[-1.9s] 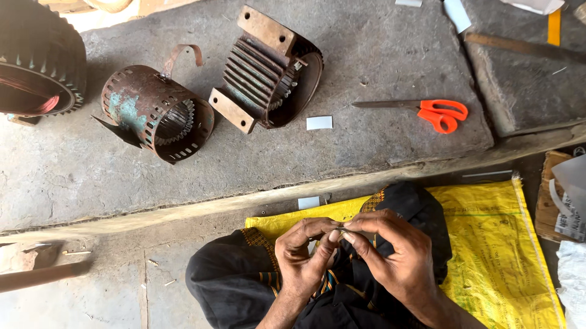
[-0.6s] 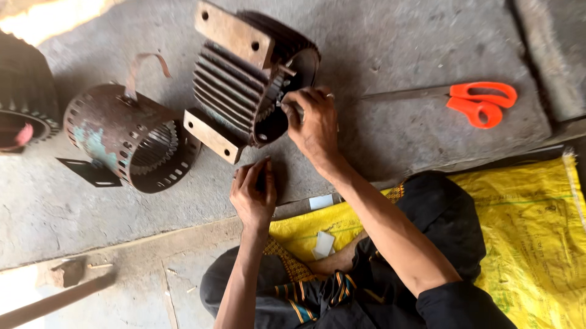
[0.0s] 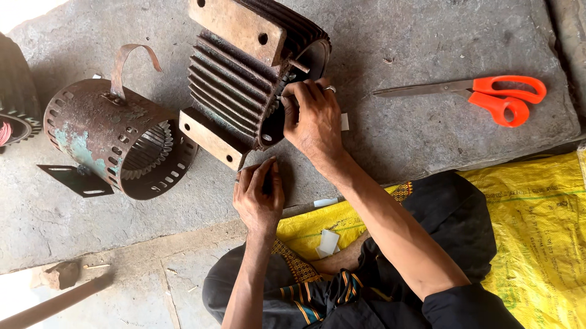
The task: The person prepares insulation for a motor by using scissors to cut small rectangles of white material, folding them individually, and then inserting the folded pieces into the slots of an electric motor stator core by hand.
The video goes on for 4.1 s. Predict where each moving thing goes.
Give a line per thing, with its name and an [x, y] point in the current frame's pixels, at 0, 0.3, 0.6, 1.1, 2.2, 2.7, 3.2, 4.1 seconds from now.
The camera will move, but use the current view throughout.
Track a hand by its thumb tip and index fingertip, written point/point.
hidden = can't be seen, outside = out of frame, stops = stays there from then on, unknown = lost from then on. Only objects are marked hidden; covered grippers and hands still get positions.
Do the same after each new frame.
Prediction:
small white insulation piece: [285, 100] [285, 99] [285, 98] hidden [290, 111] stops
right hand: [285, 98]/[289, 96] [286, 104]/[290, 100] [286, 100]/[290, 98] [285, 99]/[290, 97] [289, 115]/[293, 94] stops

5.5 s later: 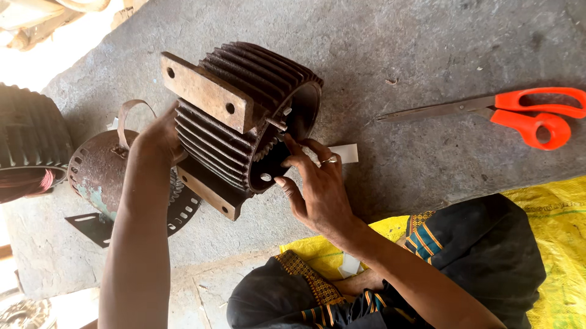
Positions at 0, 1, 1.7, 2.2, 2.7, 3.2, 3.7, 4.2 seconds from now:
small white insulation piece: [343, 154] [343, 154] [343, 154] [343, 154] [343, 154] [333, 151] [328, 323] outside
left hand: [190, 108]/[198, 116] [211, 113]/[215, 108] [209, 109]/[218, 109] [209, 108]/[220, 104] [163, 90]/[187, 92] [201, 288]/[230, 238] outside/[323, 321] outside
right hand: [279, 179]/[288, 163] [281, 177]/[289, 156] [284, 176]/[288, 157] [293, 172]/[293, 156] [326, 170]/[322, 165] [335, 166]/[340, 146] outside outside

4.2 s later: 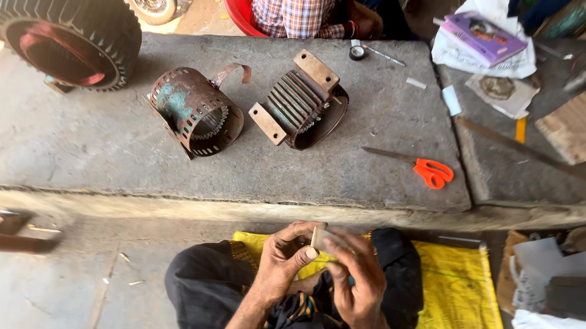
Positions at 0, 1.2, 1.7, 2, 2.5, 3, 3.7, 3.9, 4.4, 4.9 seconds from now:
small white insulation piece: [320, 238] [332, 241] [336, 241] [335, 240] [337, 241] [335, 239] [341, 229] [329, 217] [332, 156] [322, 130]
left hand: [316, 252]/[321, 227] [331, 249]/[331, 235] [323, 248]/[323, 233] [323, 244]/[322, 235] [321, 241]/[322, 234] [324, 240]/[323, 235] [322, 228]/[321, 226] [321, 222]/[319, 218] [280, 182]/[282, 174] [262, 172]/[260, 168]
right hand: [327, 259]/[330, 238] [337, 250]/[340, 234] [344, 248]/[344, 236] [342, 247]/[346, 237] [337, 247]/[342, 233] [337, 244]/[342, 236] [335, 233]/[341, 222] [333, 219]/[337, 211] [336, 159]/[337, 157] [323, 134]/[327, 128]

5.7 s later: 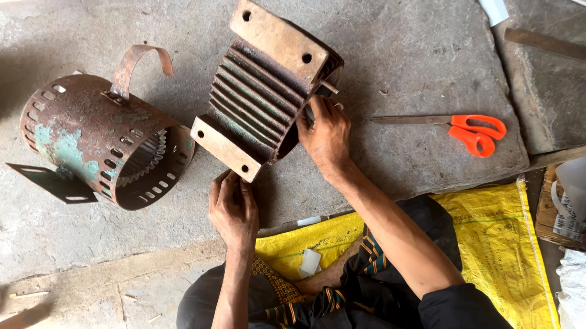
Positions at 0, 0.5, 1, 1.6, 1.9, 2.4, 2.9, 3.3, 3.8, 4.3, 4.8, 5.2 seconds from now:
small white insulation piece: [305, 113] [304, 117] [304, 115] [305, 113] [305, 113] [307, 106] [319, 108] [320, 107] [315, 105] [313, 102] [317, 103] hidden
left hand: [243, 179]/[238, 170] [244, 180]/[239, 169] [245, 182]/[240, 171] [246, 184]/[241, 173] [246, 184]/[239, 174] [244, 182]/[240, 175] [219, 28]/[232, 24] [223, 8]/[236, 37] [208, 31]/[229, 55] [212, 41]/[231, 61] [212, 47]/[231, 64] [212, 50]/[230, 65]
right hand: [302, 107]/[308, 105] [300, 119]/[305, 109] [307, 114]/[308, 107] [303, 119]/[309, 110] [301, 119]/[311, 106] [304, 115]/[309, 105] [322, 151]/[329, 128] [321, 154]/[328, 128] [317, 153]/[324, 128] [314, 153]/[320, 127] [321, 147]/[331, 124] [321, 120]/[332, 105]

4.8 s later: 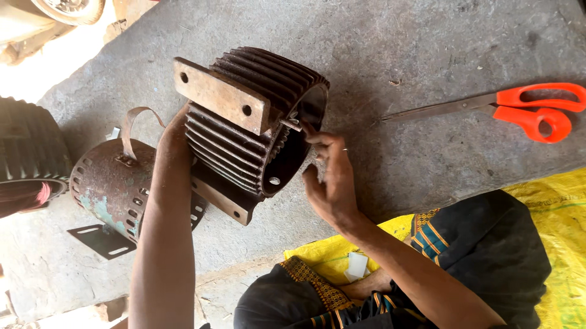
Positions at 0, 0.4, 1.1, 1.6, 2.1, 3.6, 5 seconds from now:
left hand: [189, 81]/[216, 87] [190, 83]/[216, 88] [194, 73]/[218, 78] [192, 81]/[214, 83] [193, 81]/[213, 83] [196, 83]/[212, 82] [198, 90]/[209, 84]
right hand: [310, 165]/[311, 142] [302, 138]/[307, 122] [297, 129]/[298, 120] [303, 130]/[299, 122] [291, 151]/[293, 127] [292, 153]/[293, 129] [305, 160]/[300, 125]

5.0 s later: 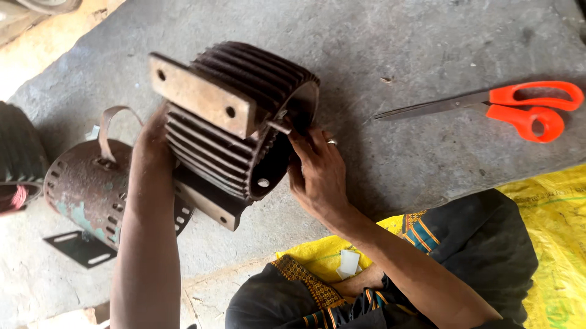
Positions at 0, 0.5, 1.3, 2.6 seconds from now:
left hand: [188, 92]/[199, 85] [175, 79]/[195, 76] outside/[243, 296] outside
right hand: [297, 161]/[291, 126] [299, 158]/[291, 125] [430, 240]/[431, 227] outside

